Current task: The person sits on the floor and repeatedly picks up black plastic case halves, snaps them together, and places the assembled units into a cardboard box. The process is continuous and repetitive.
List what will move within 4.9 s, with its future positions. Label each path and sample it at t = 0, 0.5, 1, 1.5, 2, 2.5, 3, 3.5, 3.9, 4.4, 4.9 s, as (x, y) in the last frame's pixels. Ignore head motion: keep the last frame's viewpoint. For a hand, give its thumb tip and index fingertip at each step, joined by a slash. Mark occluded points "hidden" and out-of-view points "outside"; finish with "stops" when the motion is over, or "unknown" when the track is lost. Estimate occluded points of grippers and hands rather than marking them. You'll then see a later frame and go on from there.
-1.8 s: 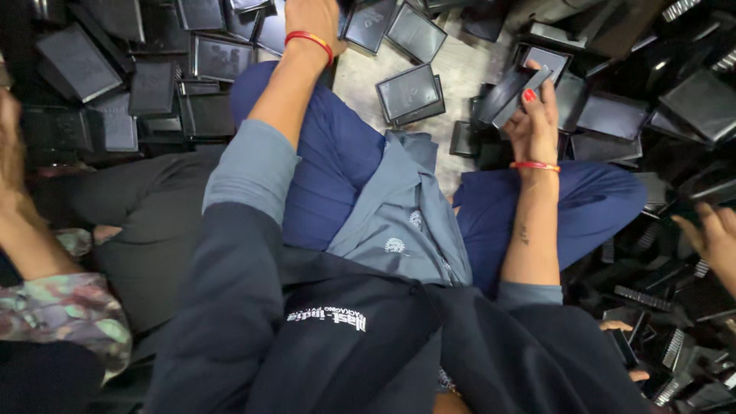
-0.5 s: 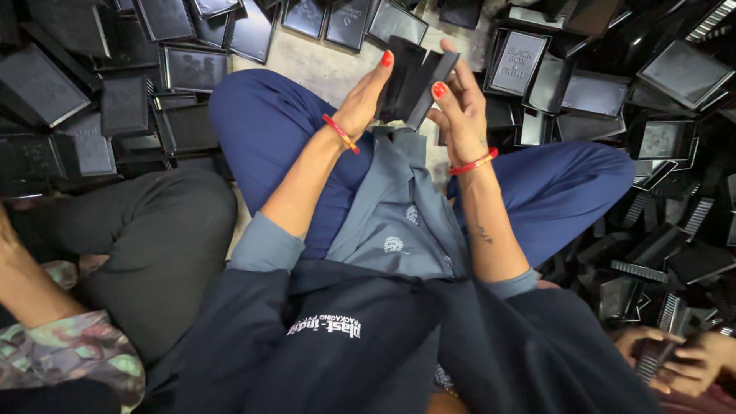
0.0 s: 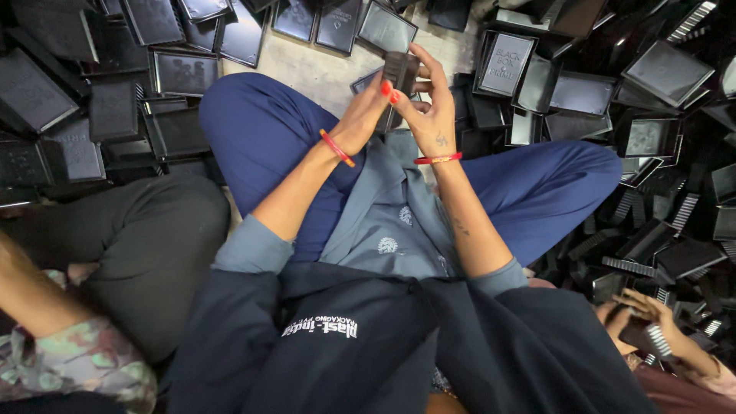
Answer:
black plastic case lid: (406, 87) (416, 105) (389, 86) (379, 82) stops
black ribbed case base: (392, 87) (418, 113) (393, 94) (388, 89) stops
black embossed case lid: (506, 63) (506, 63) (506, 63) (502, 56) (554, 93) (496, 88) (425, 87) (437, 110) (423, 107) (425, 101) (408, 153)
black ribbed case base: hidden hidden hidden hidden (505, 93) (470, 85) (413, 97) (412, 93) (411, 100) (432, 110) (409, 163)
left hand: (392, 89)/(403, 62) (416, 114)/(410, 89) (382, 80)/(369, 59) (380, 74)/(372, 47) (413, 101)/(412, 68) (408, 99)/(427, 73) (417, 112)/(421, 60) (406, 87)/(417, 72) (417, 101)/(418, 71) (426, 128)/(425, 99) (405, 159)/(403, 129)
right hand: (391, 97)/(415, 49) (438, 103)/(442, 97) (435, 75)/(444, 67) (480, 72)/(529, 27) (582, 104)/(574, 76) (507, 93)/(493, 81) (422, 109)/(456, 53) (455, 106)/(448, 80) (431, 109)/(438, 72) (435, 107)/(449, 79) (433, 159)/(434, 145)

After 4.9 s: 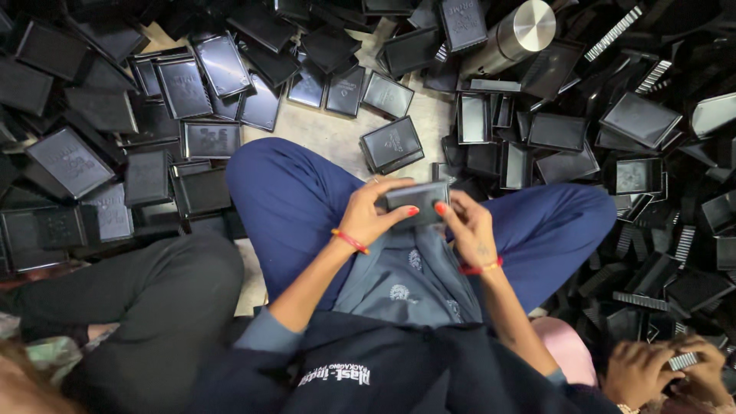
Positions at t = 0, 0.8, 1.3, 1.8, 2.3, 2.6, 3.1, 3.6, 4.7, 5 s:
black plastic case lid: (392, 141) hidden hidden (401, 177) (419, 166) (415, 160) (409, 152) (402, 145) stops
black ribbed case base: (392, 148) hidden hidden (391, 178) (406, 166) (403, 160) (398, 151) (391, 145) stops
black embossed case lid: (416, 205) (397, 137) (391, 147) (393, 158) (397, 146) (403, 116) (392, 133) (382, 126) (388, 131) (387, 130)
black ribbed case base: (416, 212) (397, 144) (391, 154) (390, 164) (396, 150) (401, 121) (392, 135) (381, 128) (388, 133) (387, 132)
assembled black plastic case: (393, 155) (393, 155) (391, 168) (388, 186) (408, 177) (411, 145) (397, 162) (393, 157) stops
assembled black plastic case: hidden hidden hidden (376, 192) (394, 190) (397, 163) (386, 171) stops
left hand: (412, 208)/(408, 181) (385, 144)/(364, 113) (393, 156)/(362, 122) (387, 187)/(370, 119) (395, 193)/(387, 110) (380, 167)/(403, 86) (372, 181)/(394, 105) (376, 174)/(365, 93) (373, 171)/(382, 108) (373, 169)/(380, 109)
right hand: (439, 207)/(438, 194) (410, 130)/(419, 124) (409, 141)/(408, 126) (393, 165)/(383, 132) (405, 179)/(397, 111) (392, 163)/(411, 87) (386, 185)/(404, 109) (380, 181)/(398, 104) (386, 173)/(394, 107) (386, 172)/(394, 109)

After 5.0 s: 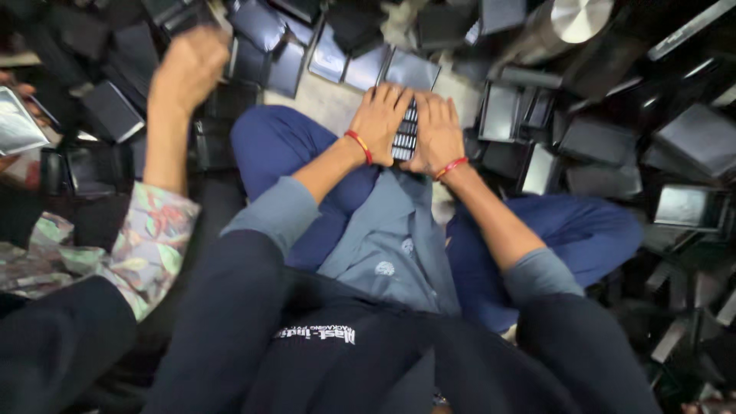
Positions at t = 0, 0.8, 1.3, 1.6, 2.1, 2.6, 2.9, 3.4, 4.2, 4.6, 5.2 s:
black plastic case lid: hidden hidden hidden hidden outside outside (360, 8) (491, 90) (444, 124) (426, 122) (428, 130)
black ribbed case base: hidden hidden hidden hidden (340, 37) (340, 37) (345, 46) (414, 85) (421, 123) (416, 129) (427, 135)

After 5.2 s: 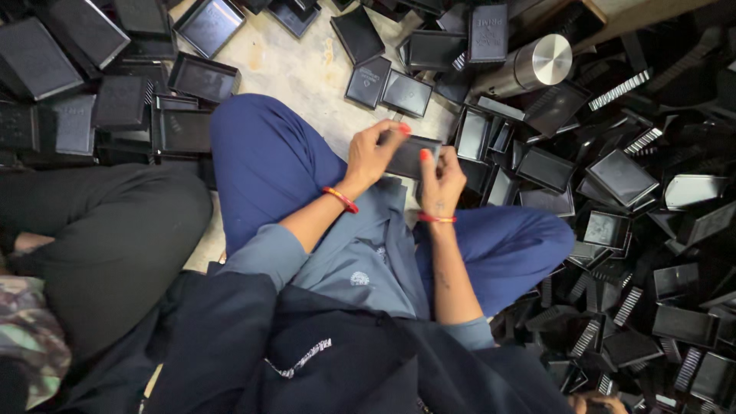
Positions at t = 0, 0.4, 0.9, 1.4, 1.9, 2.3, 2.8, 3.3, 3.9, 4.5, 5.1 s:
black plastic case lid: (412, 156) (398, 164) (385, 156) stops
black ribbed case base: (411, 161) (396, 168) (386, 162) stops
black ribbed case base: (358, 34) (358, 34) (358, 34) (351, 29) (426, 156) (417, 151) (408, 145) (398, 139) (402, 154) (399, 157) (443, 181)
black embossed case lid: (489, 33) (489, 33) (489, 33) (489, 33) (489, 33) (489, 38) (467, 50) (438, 160) (422, 153) (414, 153) (446, 173)
left hand: (401, 129)/(401, 128) (385, 114)/(392, 133) (345, 101)/(342, 89) (340, 106)/(338, 93) (422, 151)/(425, 137) (408, 142)/(399, 103) (390, 113)/(389, 96) (389, 115)/(397, 106) (400, 123)/(417, 123) (400, 129)/(417, 128) (428, 185)/(433, 160)
right hand: (419, 155)/(425, 162) (396, 172)/(413, 195) (412, 154)/(431, 149) (343, 65)/(353, 31) (444, 148)/(434, 145) (468, 75)/(485, 62) (439, 72)/(488, 26) (432, 163)/(435, 130) (423, 146)/(426, 127) (409, 155)/(421, 132) (471, 151)/(468, 161)

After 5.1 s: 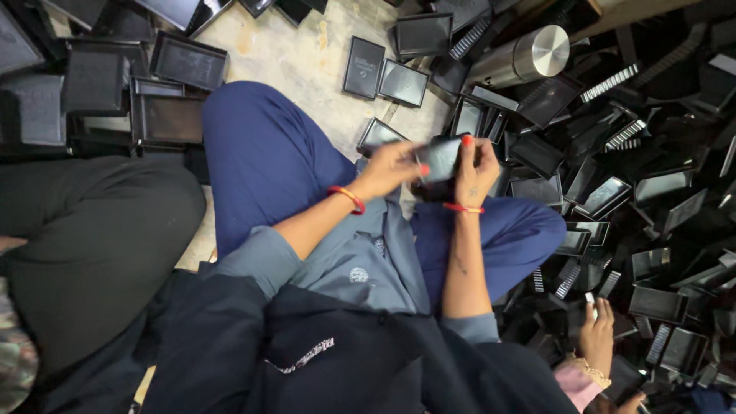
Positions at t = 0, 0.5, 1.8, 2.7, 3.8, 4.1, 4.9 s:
black ribbed case base: (438, 168) (391, 148) stops
black embossed case lid: (440, 160) (391, 142) stops
glossy black case half: (403, 83) (403, 83) (456, 129) (419, 131) (429, 107) stops
black embossed case lid: (363, 68) (363, 68) (363, 68) (363, 68) (366, 60) (374, 77) (365, 119)
black ribbed case base: hidden hidden hidden (326, 62) (337, 97) (342, 100) (357, 117)
left hand: (423, 171)/(427, 146) (380, 136)/(375, 117) (318, 36)/(281, 3) (287, 50)/(297, 44) (289, 62)/(320, 43) (300, 64)/(331, 48) (344, 73)/(364, 69)
right hand: (465, 138)/(462, 148) (406, 139)/(415, 131) (434, 151)/(478, 121) (408, 146)/(439, 115) (350, 68)/(381, 47) (364, 87)/(379, 57) (368, 121)/(377, 81)

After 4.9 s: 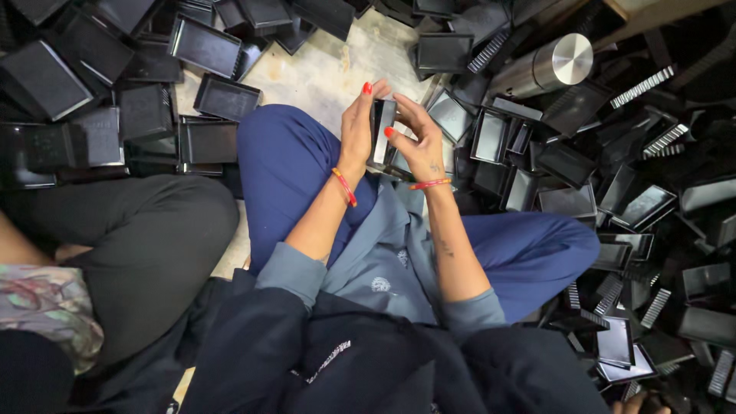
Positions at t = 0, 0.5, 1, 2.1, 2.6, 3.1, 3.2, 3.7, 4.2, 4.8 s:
black embossed case lid: (385, 131) (394, 130) (407, 166) (421, 159) (421, 159) (421, 159) (421, 159) (421, 159) (421, 159) hidden
black ribbed case base: (376, 130) (386, 134) (406, 170) (420, 164) (419, 163) (419, 163) (419, 163) (419, 163) (419, 163) hidden
black plastic case half: (444, 53) (444, 53) (444, 53) (444, 53) (442, 50) (437, 154) (438, 159) (481, 153) (482, 151) (397, 165)
black ribbed case base: hidden hidden hidden hidden hidden hidden hidden (353, 2) (352, 2) (392, 134)
left hand: (364, 89)/(384, 84) (379, 97)/(394, 82) (403, 112)/(410, 112) (403, 138)/(403, 114) (408, 129)/(403, 105) (425, 146)/(434, 114) (421, 150)/(431, 121) (364, 27)/outside (362, 20)/outside (383, 116)/(400, 102)
right hand: (388, 133)/(396, 95) (385, 136)/(401, 99) (413, 167)/(420, 154) (434, 165)/(455, 152) (436, 60)/(435, 25) (421, 164)/(450, 142) (424, 178)/(452, 148) (503, 146)/(496, 126) (492, 145)/(497, 122) (393, 171)/(407, 135)

